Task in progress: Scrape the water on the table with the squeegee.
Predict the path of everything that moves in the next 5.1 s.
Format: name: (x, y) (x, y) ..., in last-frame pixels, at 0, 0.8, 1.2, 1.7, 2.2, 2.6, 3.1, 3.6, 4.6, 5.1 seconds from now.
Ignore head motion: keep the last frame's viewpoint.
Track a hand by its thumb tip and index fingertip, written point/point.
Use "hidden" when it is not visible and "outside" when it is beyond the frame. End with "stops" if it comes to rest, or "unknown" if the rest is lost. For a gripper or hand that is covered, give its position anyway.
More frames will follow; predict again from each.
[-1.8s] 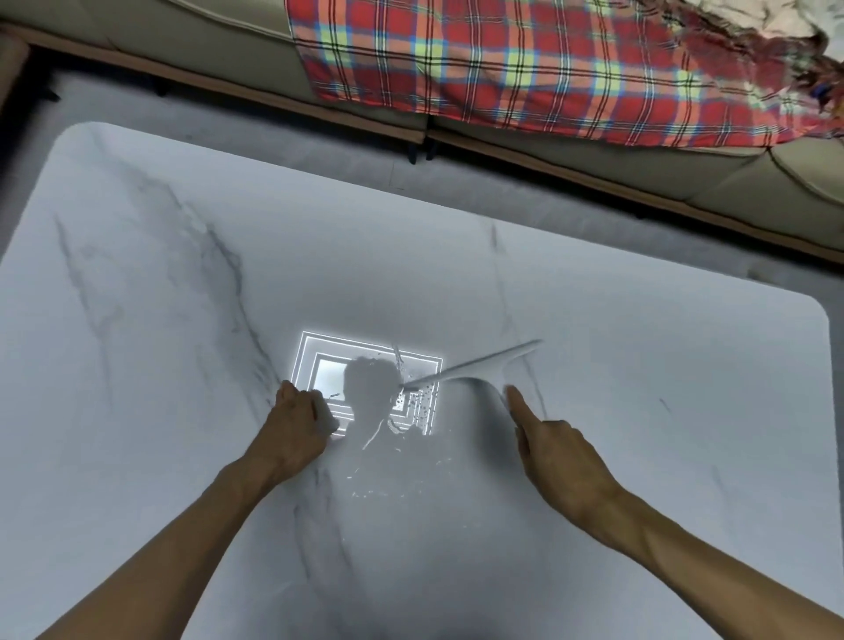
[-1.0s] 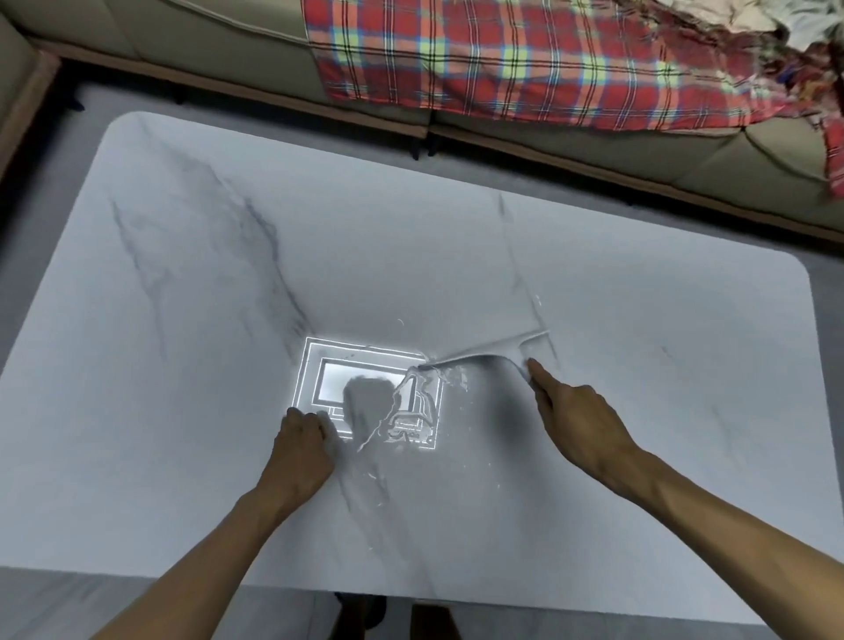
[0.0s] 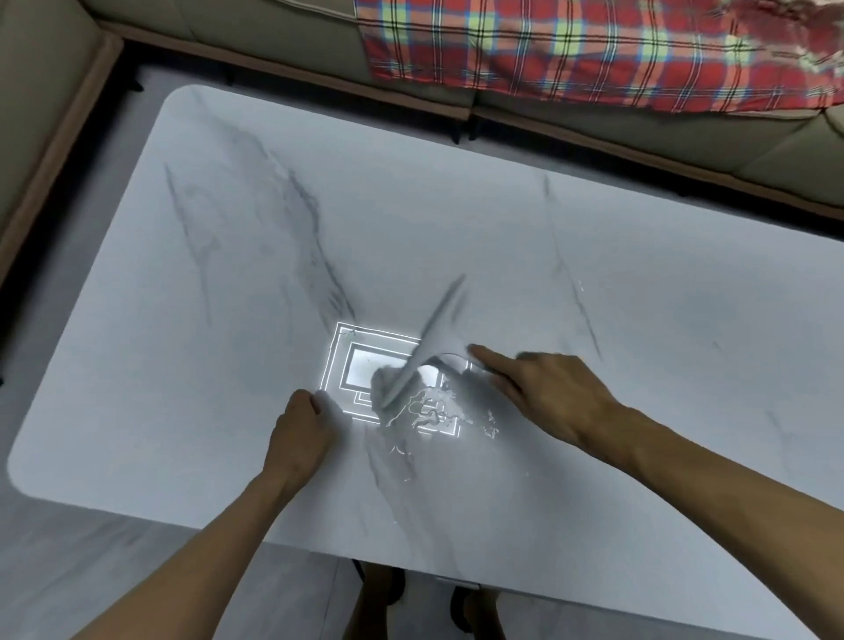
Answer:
white squeegee: (442, 342) (519, 376) (394, 405) (180, 520) (426, 448) (432, 477) (420, 527) (403, 537) (457, 550) (587, 550)
left hand: (313, 413)/(318, 418) (322, 450)/(328, 450) (258, 503)/(260, 502) (180, 550)/(172, 532) (267, 533)/(280, 515) (280, 527)/(288, 506) (318, 553)/(329, 537) (312, 547)/(321, 528) (378, 572)/(384, 551) (473, 597)/(478, 577)
right hand: (494, 369)/(471, 342) (576, 403)/(552, 375) (454, 419)/(428, 393) (246, 503)/(210, 486) (494, 475)/(471, 442) (504, 510)/(482, 469) (501, 545)/(469, 514) (470, 556)/(438, 522) (526, 569)/(499, 533) (663, 557)/(628, 530)

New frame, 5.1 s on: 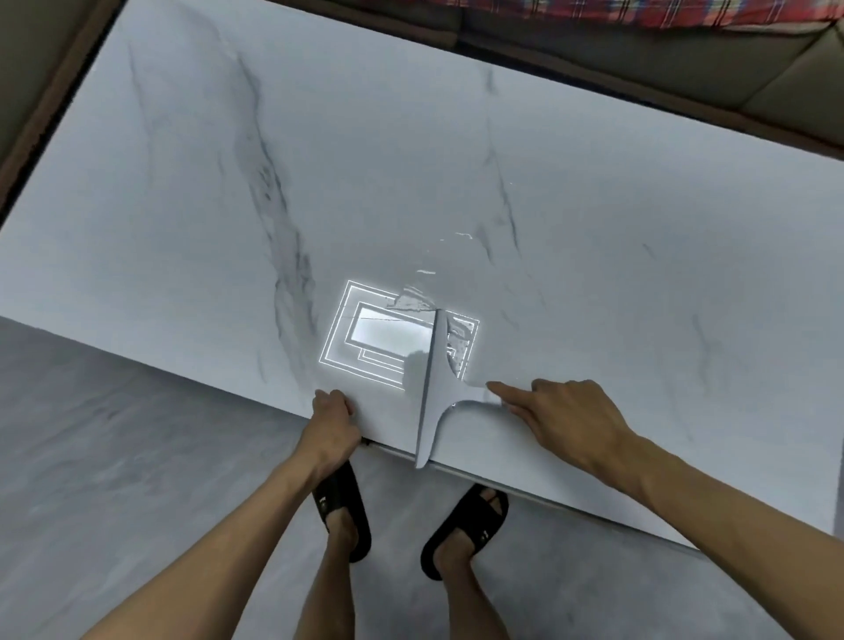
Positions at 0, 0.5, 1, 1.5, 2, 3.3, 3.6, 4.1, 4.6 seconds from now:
white squeegee: (444, 389) (388, 399) (509, 395) (310, 364) (475, 309) (486, 203) (544, 170) (565, 172) (563, 69)
left hand: (341, 430)/(351, 415) (344, 428)/(355, 420) (343, 423)/(345, 416) (285, 388)/(287, 383) (318, 333)/(319, 338) (390, 257)/(390, 262) (427, 246)/(425, 232) (437, 249)/(427, 241) (459, 249)/(452, 243)
right hand: (514, 399)/(489, 377) (446, 413)/(424, 396) (566, 411)/(543, 390) (378, 357)/(346, 347) (532, 317)/(511, 298) (544, 207)/(524, 195) (598, 165)/(578, 157) (625, 190)/(604, 173) (596, 111)/(587, 86)

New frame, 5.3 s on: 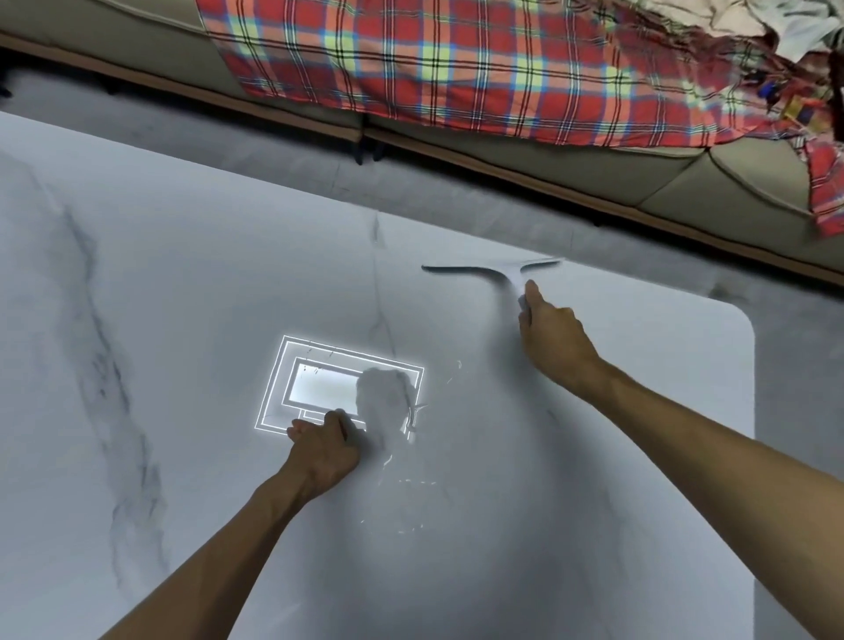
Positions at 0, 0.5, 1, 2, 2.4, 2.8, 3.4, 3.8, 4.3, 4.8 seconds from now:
white squeegee: (510, 269) (490, 266) (311, 393) (318, 537) (343, 608) outside outside outside outside outside
left hand: (324, 454)/(322, 434) (307, 474)/(320, 458) (210, 552)/(221, 532) outside outside outside outside outside outside outside
right hand: (527, 312)/(527, 289) (499, 304)/(503, 284) (369, 450)/(344, 405) (390, 571)/(368, 529) outside/(394, 593) outside/(409, 617) outside outside outside outside

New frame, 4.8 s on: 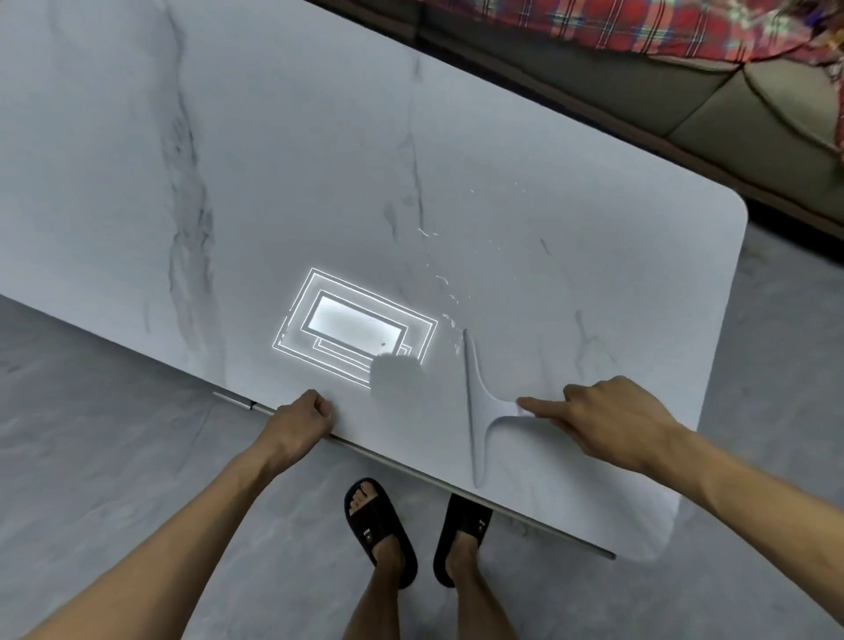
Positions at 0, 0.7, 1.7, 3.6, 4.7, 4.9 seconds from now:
white squeegee: (487, 408) (392, 290) (281, 320) (571, 195) (651, 109) (635, 158)
left hand: (322, 415)/(324, 419) (322, 364)/(324, 358) (253, 378)/(253, 368) (447, 273)/(442, 252) (500, 250)/(441, 215) (499, 252)/(440, 215)
right hand: (552, 407)/(514, 386) (466, 287)/(437, 276) (364, 294)/(320, 293) (615, 225)/(598, 197) (661, 147)/(659, 140) (650, 206)/(649, 183)

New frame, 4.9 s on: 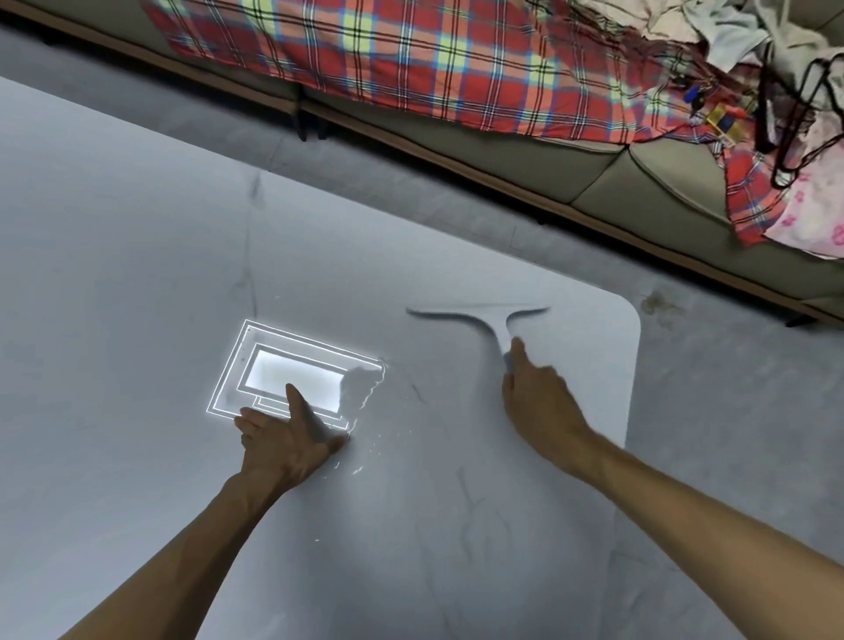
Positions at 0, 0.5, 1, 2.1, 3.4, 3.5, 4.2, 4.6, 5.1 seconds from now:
white squeegee: (496, 317) (601, 302) (477, 295) (464, 530) (327, 563) (382, 564) (318, 520) (447, 603) outside
left hand: (353, 431)/(285, 382) (345, 455)/(296, 410) (317, 459)/(296, 414) outside/(252, 592) outside outside outside outside outside
right hand: (513, 380)/(515, 343) (603, 345)/(606, 321) (484, 341)/(493, 300) (499, 584)/(483, 529) (421, 585)/(382, 551) (465, 597)/(429, 555) (396, 545)/(372, 509) outside/(483, 595) outside

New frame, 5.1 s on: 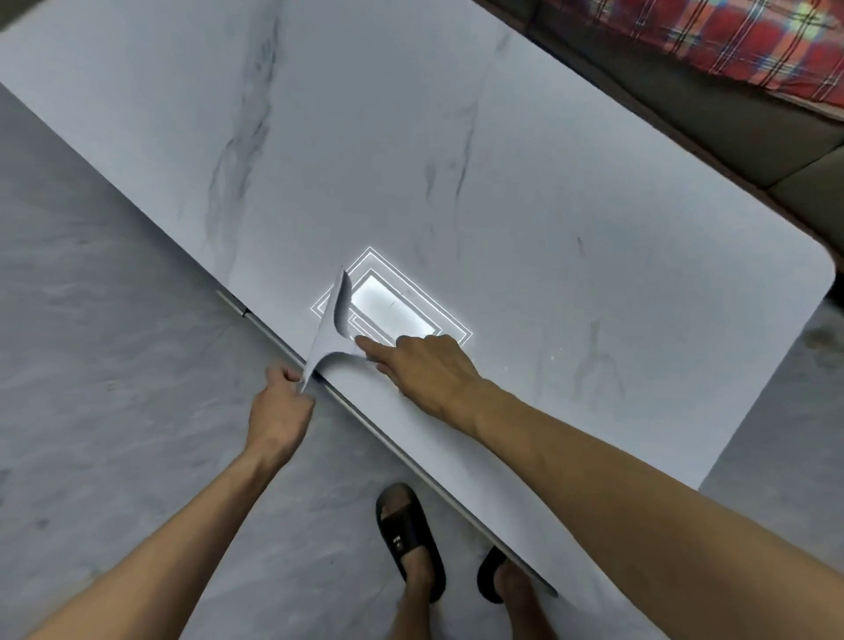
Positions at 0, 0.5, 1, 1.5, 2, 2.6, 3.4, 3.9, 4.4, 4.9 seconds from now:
white squeegee: (332, 342) (523, 410) (450, 437) (592, 488) (568, 469) (513, 403) (421, 436) (506, 367) (640, 369) (700, 365)
left hand: (298, 397)/(296, 382) (376, 421)/(377, 413) (405, 443)/(405, 439) (472, 512)/(469, 503) (470, 512)/(465, 503) (436, 469)/(436, 462) (384, 459)/(380, 450) (426, 452)/(424, 436) (491, 442)/(487, 438) (550, 395)/(545, 398)
right hand: (380, 358)/(361, 338) (591, 458)/(570, 415) (517, 463)/(488, 431) (655, 518)/(619, 477) (640, 494)/(606, 460) (576, 425)/(549, 399) (480, 440)/(452, 419) (578, 399)/(553, 372) (708, 413)/(684, 373) (773, 404)/(743, 361)

